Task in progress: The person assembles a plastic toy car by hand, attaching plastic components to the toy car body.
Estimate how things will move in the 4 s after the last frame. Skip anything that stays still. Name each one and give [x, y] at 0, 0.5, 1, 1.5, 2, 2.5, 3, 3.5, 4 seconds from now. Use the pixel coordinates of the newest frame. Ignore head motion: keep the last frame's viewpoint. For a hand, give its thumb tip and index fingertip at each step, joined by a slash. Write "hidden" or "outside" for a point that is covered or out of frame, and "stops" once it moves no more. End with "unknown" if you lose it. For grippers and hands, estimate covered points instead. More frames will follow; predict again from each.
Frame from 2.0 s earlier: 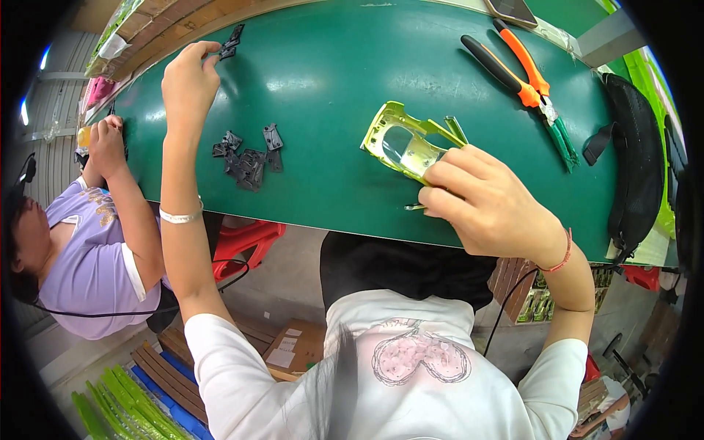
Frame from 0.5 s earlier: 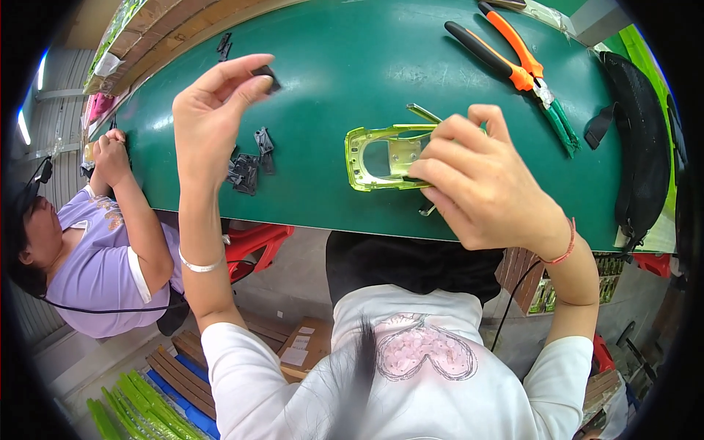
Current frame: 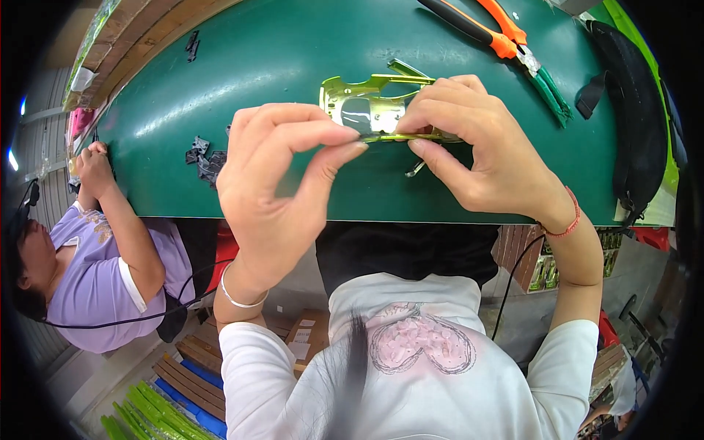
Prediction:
green toy car body: [391, 110] [396, 114] [384, 149] [389, 156] [395, 158] [391, 158] [390, 164] stops
small black plastic door panel: [366, 139] [363, 133] [385, 125] [386, 129] [390, 136] [388, 136] [386, 140] [382, 142] [376, 139]
left hand: [348, 146]/[344, 136] [350, 142]/[338, 133] [358, 133]/[346, 126] [360, 138]/[350, 132] [363, 143]/[356, 138] [364, 147]/[356, 141] [358, 150]/[354, 143] [353, 151]/[352, 155] [356, 148]/[353, 153]
right hand: [420, 148]/[416, 138] [428, 104]/[419, 75] [426, 114]/[407, 117] [419, 118]/[401, 128] [419, 118]/[403, 128] [417, 120]/[405, 129] [415, 128]/[404, 131] [417, 131]/[392, 128] [416, 126]/[394, 126]

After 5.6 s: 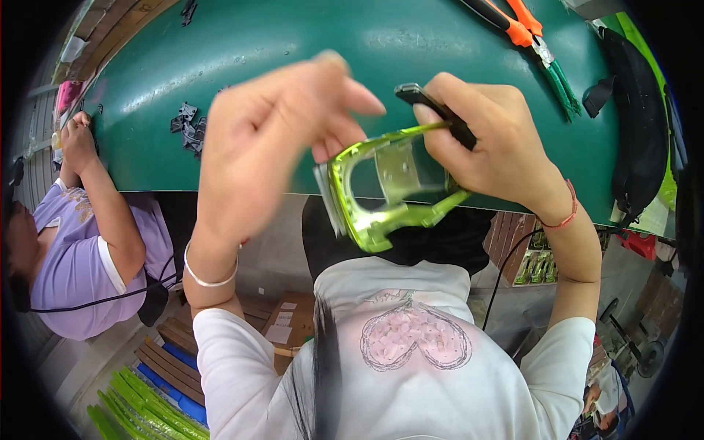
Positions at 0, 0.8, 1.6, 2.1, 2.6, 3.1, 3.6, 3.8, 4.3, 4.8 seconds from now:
green toy car body: [401, 185] [518, 98] [419, 164] [414, 115] hidden hidden hidden hidden hidden hidden
green toy car body: hidden hidden hidden hidden hidden hidden hidden hidden [279, 39] [380, 79]
small black plastic door panel: [431, 108] [437, 110] [422, 96] [415, 89] hidden hidden hidden hidden hidden hidden
left hand: [364, 104]/[374, 105] [389, 73]/[402, 115] [384, 222]/[393, 119] [339, 134]/[345, 92] unknown
right hand: [430, 106]/[440, 105] [441, 92]/[442, 160] [414, 127]/[395, 128] [440, 63]/[400, 85] [451, 63]/[397, 92] [443, 82]/[403, 92] [425, 91]/[388, 94] [422, 95]/[385, 96] [395, 129]/[392, 35] [424, 113]/[413, 85]

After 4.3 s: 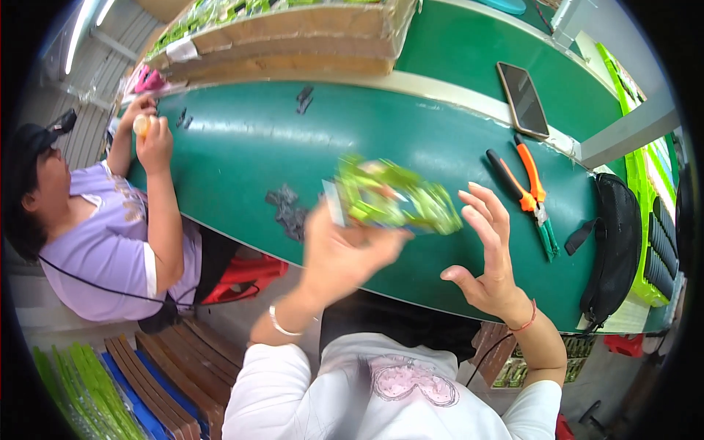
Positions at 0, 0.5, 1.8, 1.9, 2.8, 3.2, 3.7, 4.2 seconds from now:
green toy car body: [394, 199] [433, 229] [417, 246] [416, 247] [417, 257] stops
small black plastic door panel: hidden hidden hidden [427, 257] [428, 271] [428, 276] [425, 271] [421, 278]
left hand: [396, 224]/[375, 170] [336, 216]/[326, 216] [386, 266]/[400, 253] [396, 275]/[415, 257] [406, 289]/[420, 267] [399, 296]/[420, 273] [401, 295]/[422, 276] [403, 287]/[408, 272]
right hand: [437, 267]/[453, 219] [453, 254]/[453, 240] [450, 267]/[453, 262] [450, 270]/[453, 264] [449, 293]/[453, 279] [448, 297]/[447, 277] [445, 293]/[444, 273] [444, 294]/[440, 277]

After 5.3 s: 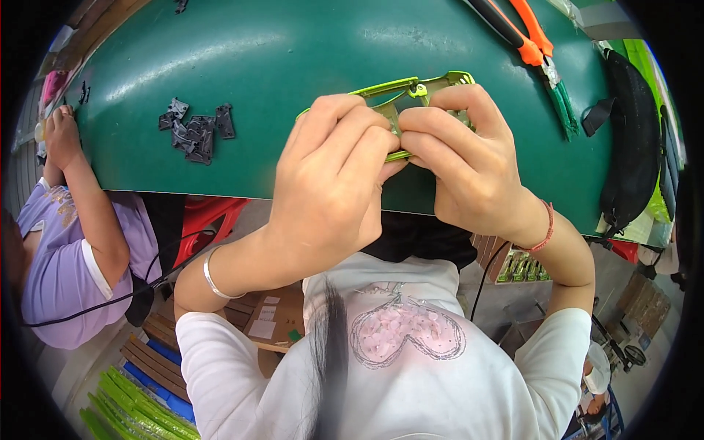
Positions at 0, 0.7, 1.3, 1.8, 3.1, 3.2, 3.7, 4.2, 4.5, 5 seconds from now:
green toy car body: [394, 113] [405, 138] [416, 125] [379, 131] [399, 133] [397, 137] [399, 142] [397, 139] [408, 134] [403, 132]
small black plastic door panel: hidden hidden hidden hidden hidden hidden [178, 2] [267, 32] [321, 58] [402, 114]
left hand: [384, 165]/[384, 150] [382, 60]/[400, 59] [365, 66]/[394, 46] [347, 174]/[363, 145] [366, 194]/[381, 165] [342, 183]/[345, 152] [175, 12]/outside [245, 45]/[252, 24] [338, 124]/[364, 109] [368, 117]/[365, 110]
right hand: [415, 161]/[410, 138] [447, 133]/[425, 145] [468, 146]/[438, 157] [415, 167]/[412, 154] [423, 193]/[404, 168] [424, 188]/[404, 163] [410, 173]/[422, 145] [442, 113]/[435, 100] [440, 110]/[423, 101] [444, 104]/[421, 96]

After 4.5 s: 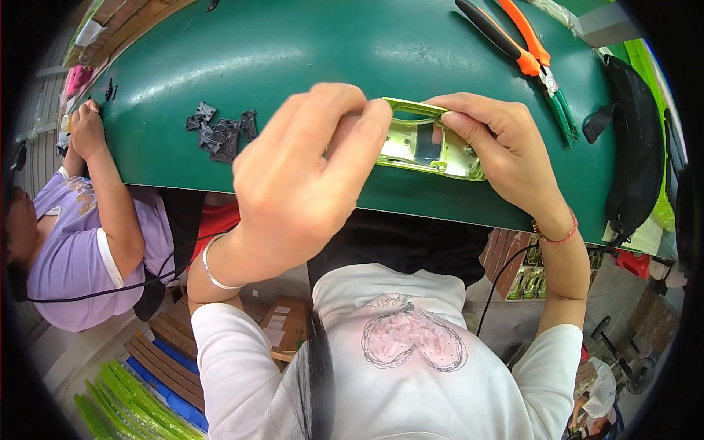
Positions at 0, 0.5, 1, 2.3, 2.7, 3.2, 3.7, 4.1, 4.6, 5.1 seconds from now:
green toy car body: [416, 141] [412, 139] [419, 143] [490, 149] [417, 183] [436, 208] [412, 198] [412, 247] [431, 278] [462, 274]
small black plastic door panel: [339, 70] [410, 121] [420, 119] hidden [442, 161] [441, 170] [440, 179] [439, 185] [434, 201] [452, 178]
left hand: [352, 127]/[374, 113] [380, 124]/[377, 117] [385, 122]/[386, 117] [459, 151]/[450, 137] [371, 165]/[377, 148] [387, 179]/[385, 171] [363, 191]/[381, 167] [388, 246]/[399, 193] [407, 215]/[412, 187] [441, 200]/[453, 133]
right hand: [445, 119]/[430, 111] [448, 113]/[429, 107] [447, 114]/[434, 109] [487, 134]/[476, 110] [437, 155]/[433, 146] [434, 167]/[440, 162] [424, 173]/[428, 142] [425, 199]/[426, 187] [433, 222]/[425, 214] [429, 203]/[435, 198]

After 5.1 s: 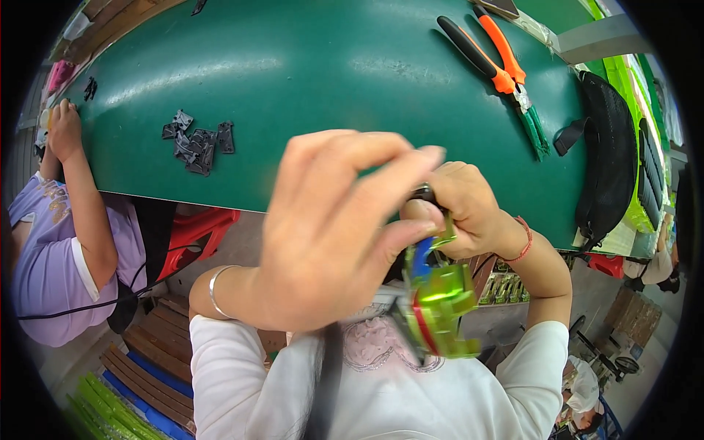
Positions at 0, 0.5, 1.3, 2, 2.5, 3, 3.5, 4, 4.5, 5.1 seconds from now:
green toy car body: [435, 286] [397, 309] [474, 279] [395, 221] outside hidden hidden hidden hidden hidden
left hand: [414, 218]/[428, 156] [379, 232]/[385, 219] [392, 207]/[371, 200] [366, 278]/[354, 244] outside unknown
right hand: [402, 220]/[407, 215] [384, 249]/[400, 239] [412, 232]/[404, 234] [397, 199]/[386, 177] [470, 99]/[413, 103] [411, 147]/[394, 140] [414, 141]/[395, 139] [400, 148]/[388, 140] [394, 144]/[386, 139] [400, 149]/[389, 100]

